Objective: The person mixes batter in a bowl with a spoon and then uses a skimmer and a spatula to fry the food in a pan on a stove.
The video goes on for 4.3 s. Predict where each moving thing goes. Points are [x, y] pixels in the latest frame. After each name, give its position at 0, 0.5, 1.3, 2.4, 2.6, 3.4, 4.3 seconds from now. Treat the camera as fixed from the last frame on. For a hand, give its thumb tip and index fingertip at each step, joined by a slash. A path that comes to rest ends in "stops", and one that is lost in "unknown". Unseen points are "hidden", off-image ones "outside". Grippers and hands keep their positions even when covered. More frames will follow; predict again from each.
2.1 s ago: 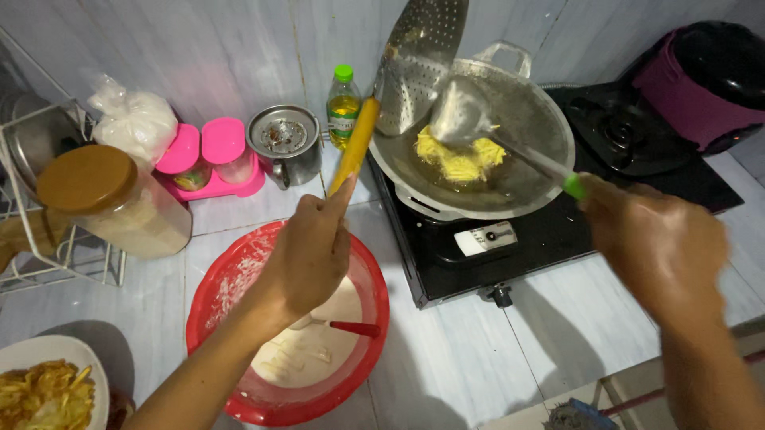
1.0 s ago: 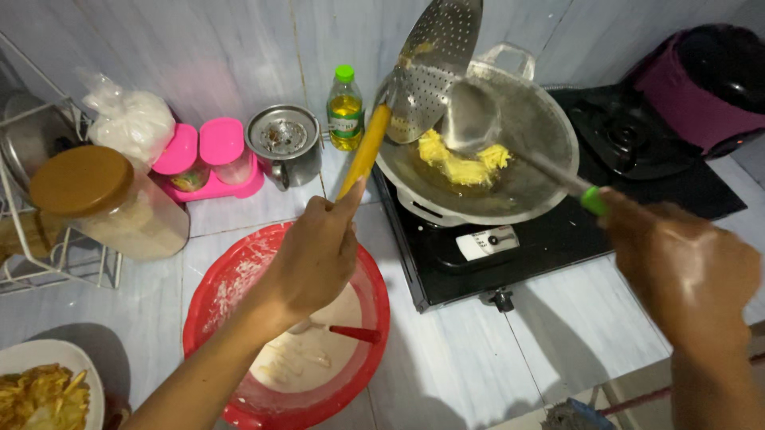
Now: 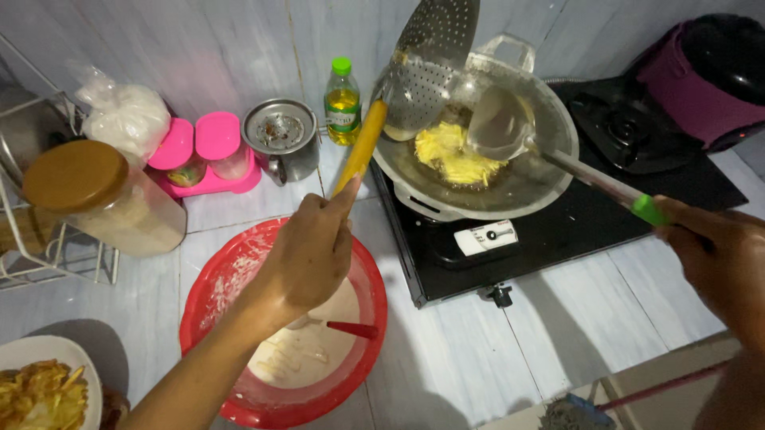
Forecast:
metal spatula with green handle: [559, 160] [558, 157] [552, 160] [567, 143] [566, 134] [543, 172] [512, 168]
left hand: [346, 224]/[352, 171] [353, 241]/[362, 183] [348, 239]/[357, 186] [344, 231]/[352, 176] [341, 226]/[350, 172] [334, 232]/[344, 176] [339, 244]/[350, 189]
right hand: [661, 227]/[665, 208] [646, 224]/[647, 203] [642, 226]/[642, 209] [658, 211]/[662, 196] [651, 199]/[652, 174] [644, 242]/[645, 226] [606, 256]/[618, 233]

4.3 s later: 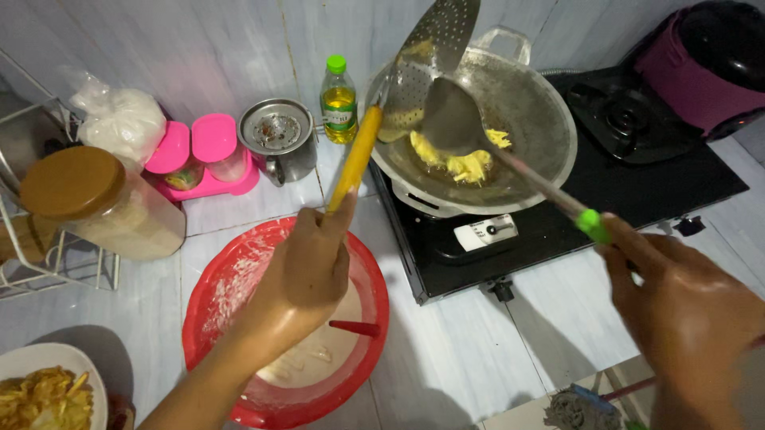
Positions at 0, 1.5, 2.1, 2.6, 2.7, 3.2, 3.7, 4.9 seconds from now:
perforated metal skimmer with yellow handle: [375, 106] [386, 106] [366, 117] [369, 119] [372, 120] [378, 122] [379, 125] [370, 125]
metal spatula with green handle: [512, 164] [591, 138] [559, 165] [539, 170] [538, 172] [528, 172] [531, 174] [544, 185]
left hand: [338, 244]/[348, 189] [341, 253]/[333, 191] [339, 260]/[327, 207] [341, 262]/[326, 205] [339, 264]/[328, 206] [344, 268]/[331, 209] [346, 267]/[329, 209] [333, 273]/[327, 211]
right hand: [608, 252]/[620, 228] [605, 259]/[621, 261] [566, 280]/[577, 272] [558, 283]/[570, 274] [556, 283]/[569, 274] [552, 288]/[568, 281] [556, 288]/[573, 278] [634, 263]/[635, 254]

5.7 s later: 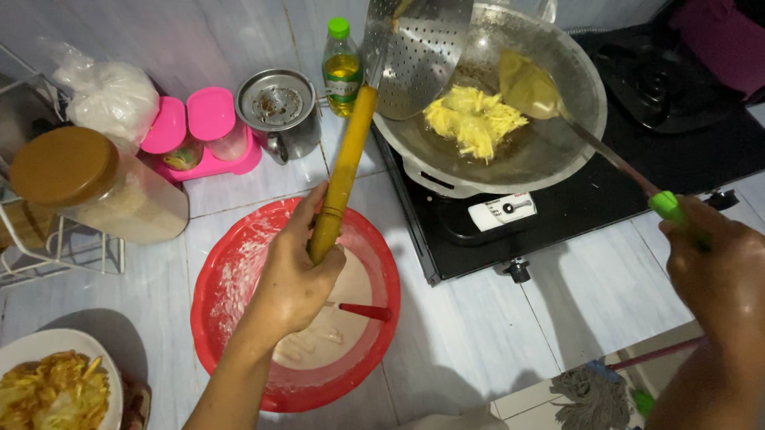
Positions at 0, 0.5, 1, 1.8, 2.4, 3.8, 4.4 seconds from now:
perforated metal skimmer with yellow handle: [369, 87] [369, 82] [366, 74] [368, 79] [376, 76] stops
metal spatula with green handle: [585, 135] [555, 129] [522, 136] [594, 145] [592, 149] [587, 148] [558, 130]
left hand: [334, 252]/[324, 182] [339, 244]/[324, 176] [336, 244]/[322, 177] [340, 237]/[325, 177] [345, 230]/[326, 175] stops
right hand: [666, 220]/[677, 203] [631, 206]/[648, 187] [604, 215]/[620, 196] [678, 233]/[691, 217] [676, 243]/[690, 224] [681, 250]/[693, 234] [632, 204]/[646, 190]

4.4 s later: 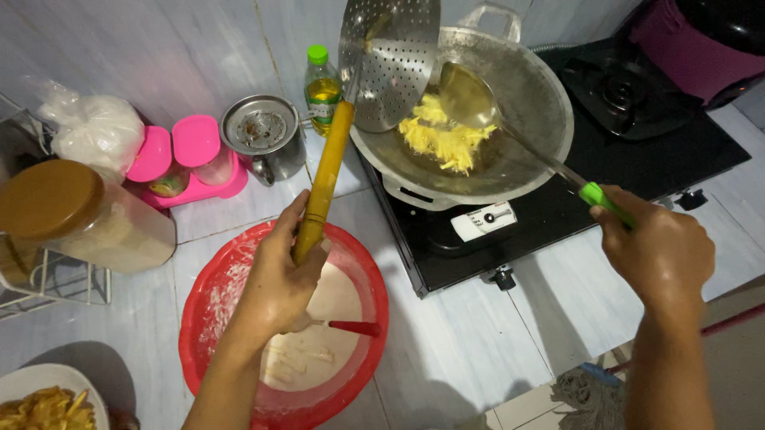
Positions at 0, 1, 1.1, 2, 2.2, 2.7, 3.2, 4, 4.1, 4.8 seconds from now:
perforated metal skimmer with yellow handle: [347, 102] [367, 92] [367, 92] [365, 101] [365, 103] [364, 105] [362, 106] [360, 98] [359, 97] [365, 103]
metal spatula with green handle: [526, 145] [550, 155] [547, 154] [538, 141] [534, 152] [517, 163] [515, 164] [535, 162] [537, 161] [531, 172]
left hand: [324, 247]/[307, 196] [346, 226]/[335, 167] [344, 226]/[334, 166] [342, 234]/[326, 175] [342, 235]/[327, 180] [338, 237]/[327, 180] [342, 240]/[323, 182] [338, 246]/[321, 182] [338, 246]/[319, 184] [339, 252]/[324, 187]
right hand: [600, 209]/[612, 195] [646, 233]/[656, 219] [639, 239]/[654, 224] [585, 240]/[599, 230] [575, 254]/[592, 242] [566, 265]/[580, 253] [569, 271]/[583, 259] [603, 262]/[615, 245] [613, 261]/[625, 243] [617, 250]/[634, 232]

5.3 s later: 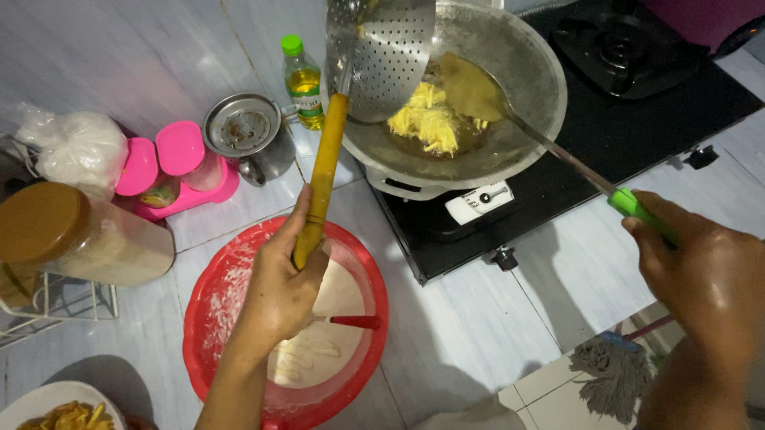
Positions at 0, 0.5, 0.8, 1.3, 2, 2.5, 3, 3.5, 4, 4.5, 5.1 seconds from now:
perforated metal skimmer with yellow handle: [339, 94] [339, 95] [338, 95] [340, 94] [333, 89] [315, 93] [321, 92] [323, 95] stops
metal spatula with green handle: [538, 137] [525, 144] [523, 142] [512, 120] [493, 129] [490, 130] [516, 130] [532, 118] [522, 138] [538, 109] [524, 126]
left hand: [326, 249]/[304, 186] [322, 253]/[305, 185] [324, 249]/[305, 186] [324, 252]/[304, 188] [323, 251]/[299, 184] [315, 248]/[287, 185] [314, 254]/[291, 188] [312, 255]/[290, 188] [314, 254]/[292, 189] stops
right hand: [631, 222]/[643, 202] [622, 225]/[639, 207] [618, 223]/[633, 206] [593, 189]/[601, 170] [578, 196]/[585, 177] [576, 200]/[582, 180] [603, 206]/[615, 187] [618, 195]/[631, 177] [617, 221]/[630, 201] [613, 186]/[627, 170] [606, 198]/[616, 178]

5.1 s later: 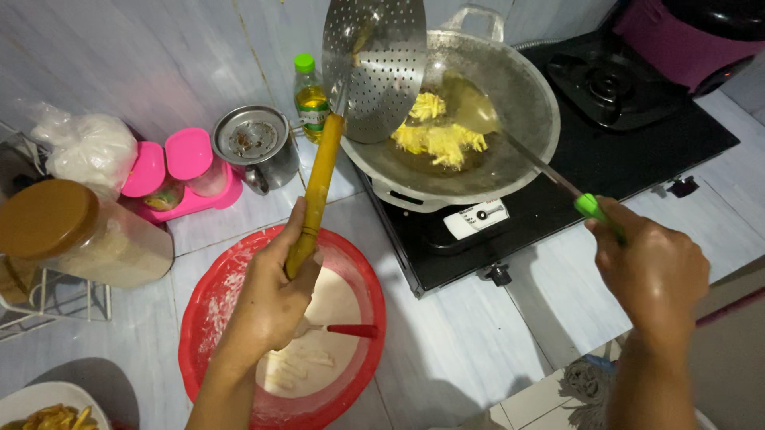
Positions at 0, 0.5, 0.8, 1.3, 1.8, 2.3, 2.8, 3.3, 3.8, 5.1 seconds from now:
metal spatula with green handle: [521, 149] [492, 135] [532, 149] [508, 170] [501, 160] [500, 161] [504, 153] [477, 161] [505, 161] [532, 157]
left hand: [315, 265]/[299, 202] [314, 256]/[291, 190] [314, 267]/[298, 203] [318, 271]/[302, 207] [313, 273]/[300, 205] [314, 276]/[301, 208] [313, 277]/[298, 208] [314, 275]/[296, 208] [319, 283]/[300, 221] [316, 292]/[300, 222]
right hand: [597, 220]/[607, 202] [556, 189]/[558, 174] [613, 228]/[626, 209] [605, 245]/[615, 230] [578, 239]/[589, 225] [583, 239]/[590, 226] [587, 234]/[596, 219] [556, 236]/[562, 217] [590, 236]/[598, 222] [612, 238]/[629, 225]

